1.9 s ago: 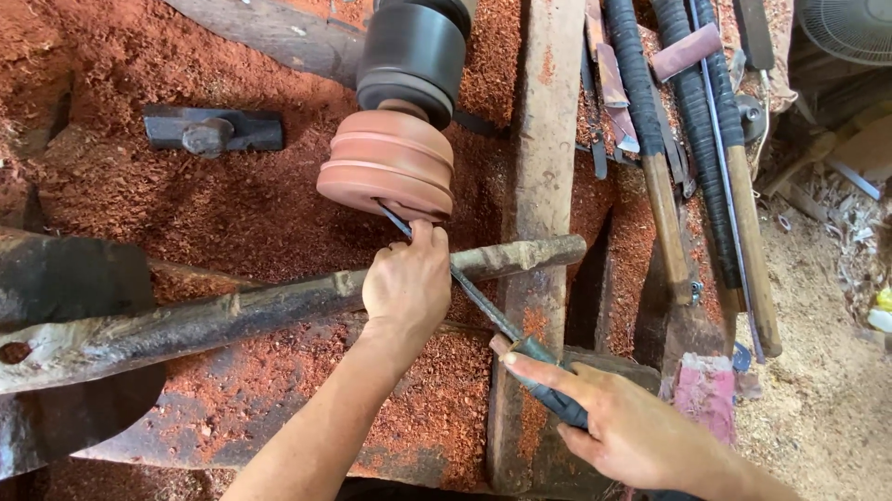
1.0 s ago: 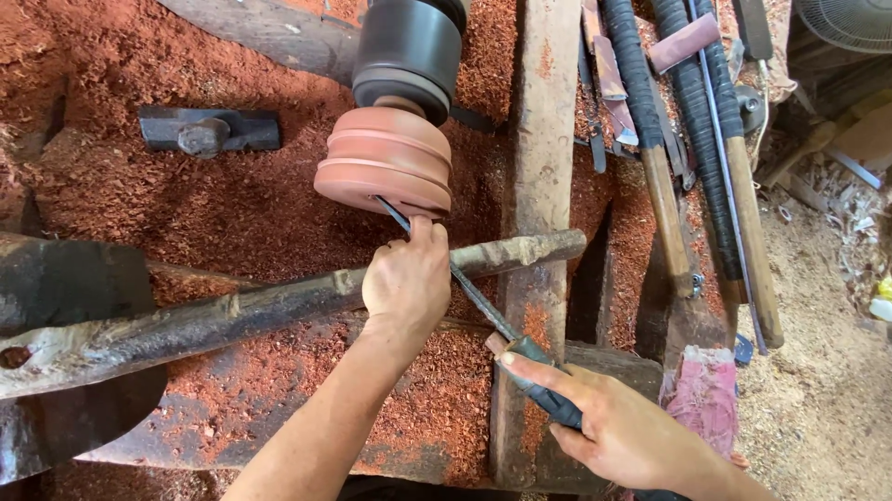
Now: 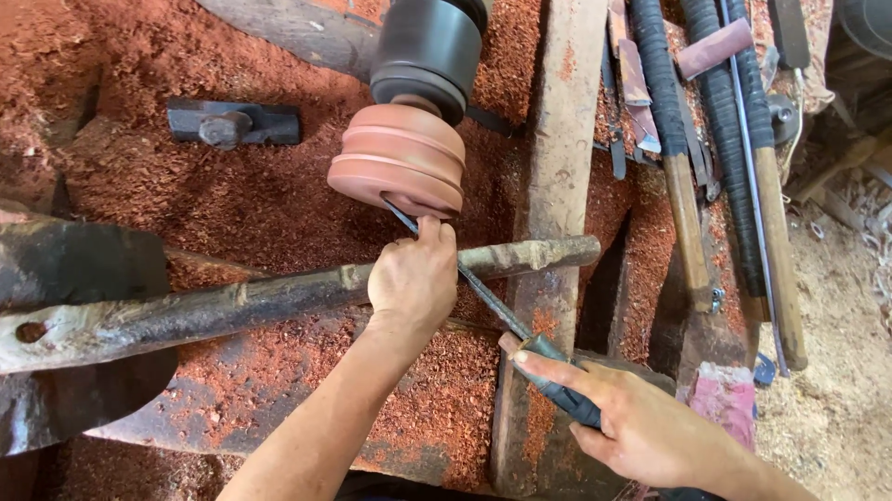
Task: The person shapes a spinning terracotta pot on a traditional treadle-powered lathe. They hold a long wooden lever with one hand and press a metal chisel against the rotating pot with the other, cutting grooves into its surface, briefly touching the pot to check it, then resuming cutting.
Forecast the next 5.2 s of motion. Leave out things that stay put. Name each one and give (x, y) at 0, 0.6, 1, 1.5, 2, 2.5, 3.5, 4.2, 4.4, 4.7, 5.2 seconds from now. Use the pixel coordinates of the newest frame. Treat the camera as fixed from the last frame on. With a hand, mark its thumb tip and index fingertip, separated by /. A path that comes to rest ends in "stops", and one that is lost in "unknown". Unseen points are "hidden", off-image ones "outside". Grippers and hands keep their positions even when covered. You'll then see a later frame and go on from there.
long metal chisel with dark wrapped handle: (530, 340) (522, 346) (549, 370) (588, 435) (582, 448) (581, 439) (579, 408) (541, 335) (538, 332) (528, 331) (525, 333)
left hand: (438, 263)/(435, 245) (438, 261)/(437, 241) (427, 286)/(435, 245) (362, 330)/(290, 297) (420, 247)/(399, 187) (391, 213)/(407, 156) (407, 353)/(413, 329) (446, 257)/(446, 241) (446, 253)/(443, 232) (443, 250)/(441, 228) (440, 256)/(436, 232)
right hand: (565, 432)/(510, 347) (556, 440)/(513, 358) (570, 479)/(551, 366) outside/(607, 440) outside/(605, 450) outside/(600, 436) outside/(602, 401) (580, 435)/(534, 344) (570, 428)/(528, 342) (557, 431)/(512, 339) (543, 425)/(506, 338)

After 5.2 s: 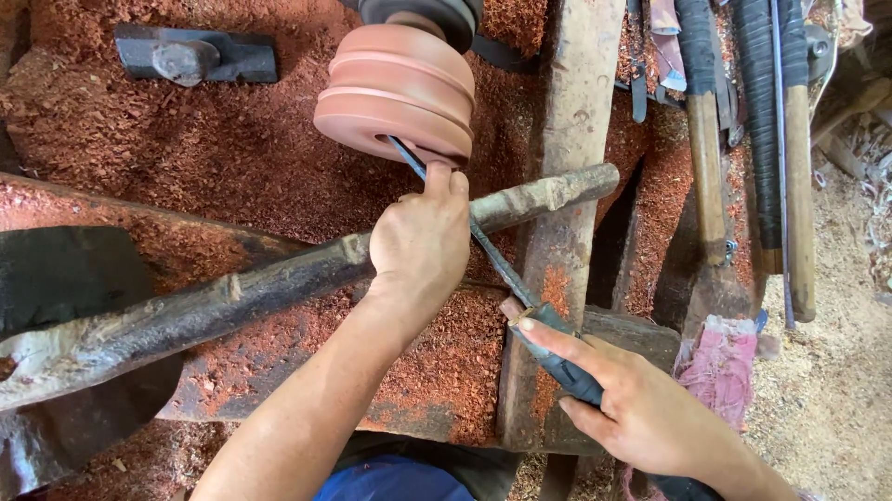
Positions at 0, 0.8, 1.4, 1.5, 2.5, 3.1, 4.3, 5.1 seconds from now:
long metal chisel with dark wrapped handle: (534, 308) (547, 300) (550, 298) (546, 301) (539, 303) (546, 298) (532, 307) (530, 301)
right hand: (551, 402)/(514, 313) (590, 397)/(539, 314) (594, 394)/(542, 313) (584, 397)/(534, 317) (574, 399)/(530, 320) (588, 394)/(539, 316) (561, 404)/(525, 326) (562, 398)/(513, 320)

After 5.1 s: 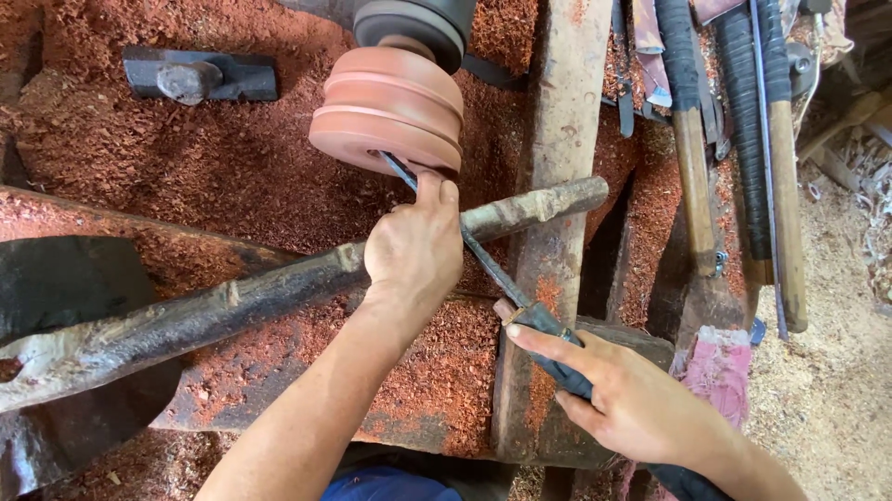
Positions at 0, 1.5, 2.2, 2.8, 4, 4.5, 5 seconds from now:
right hand: (559, 401)/(509, 324) (546, 395)/(503, 320) (538, 397)/(503, 324) (588, 399)/(533, 324) (552, 398)/(507, 323) (572, 402)/(512, 327) (541, 394)/(495, 325)

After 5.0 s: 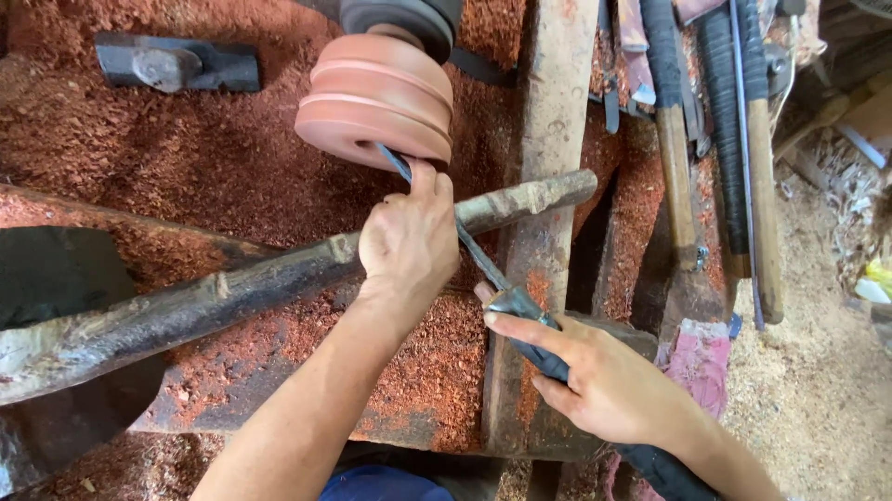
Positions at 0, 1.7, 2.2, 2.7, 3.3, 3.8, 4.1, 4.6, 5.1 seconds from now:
long metal chisel with dark wrapped handle: (506, 289) hidden hidden (611, 468) (547, 333) (519, 307) (522, 308) stops
left hand: (427, 221)/(415, 196) (425, 218)/(391, 143) (401, 208)/(394, 138) (398, 252)/(389, 186) (422, 242)/(456, 191) (418, 223)/(414, 203) stops

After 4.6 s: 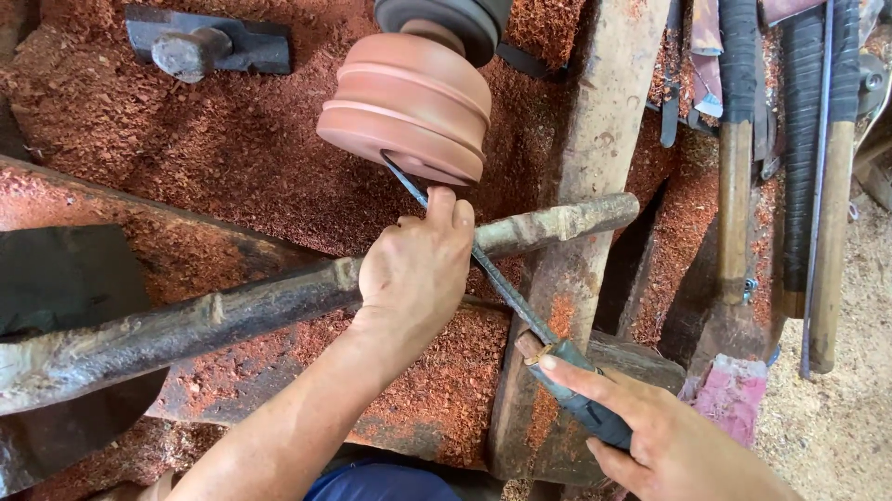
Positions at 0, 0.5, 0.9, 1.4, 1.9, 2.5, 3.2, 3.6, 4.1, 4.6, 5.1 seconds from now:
long metal chisel with dark wrapped handle: (553, 344) (548, 343) (540, 345) (544, 339) (549, 337) (539, 343) (536, 341) (545, 337) (539, 341) (533, 347) (535, 338)
right hand: (587, 450)/(542, 364) (581, 449)/(541, 366) (569, 448)/(532, 366) (577, 450)/(531, 360) (578, 439)/(535, 354) (560, 444)/(529, 365) (565, 442)/(526, 363) (578, 443)/(529, 356) (565, 446)/(521, 360) (555, 450)/(522, 371) (569, 442)/(516, 356)

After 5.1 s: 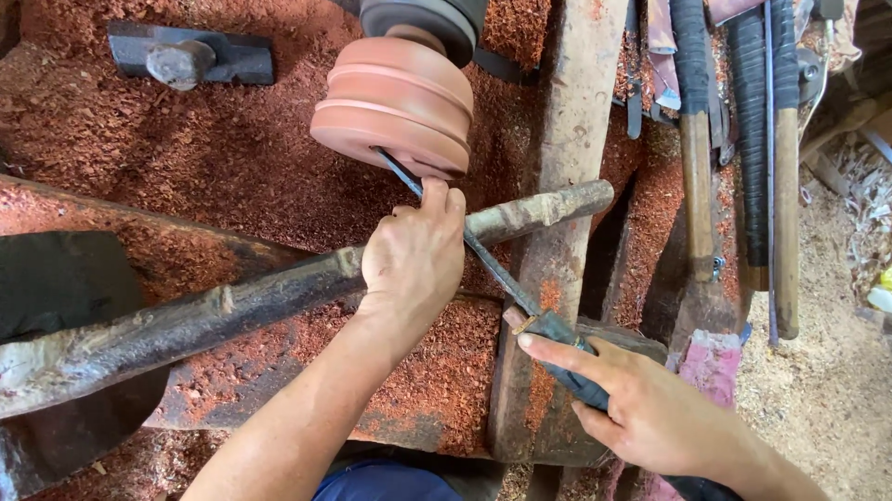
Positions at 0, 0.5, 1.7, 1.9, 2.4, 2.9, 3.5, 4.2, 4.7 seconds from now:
right hand: (576, 409)/(520, 331) (554, 412)/(518, 339) (589, 408)/(536, 338) (589, 407)/(539, 337) (561, 407)/(525, 339) (560, 402)/(524, 338) (581, 400)/(533, 335) (553, 413)/(514, 338) (565, 405)/(514, 337)

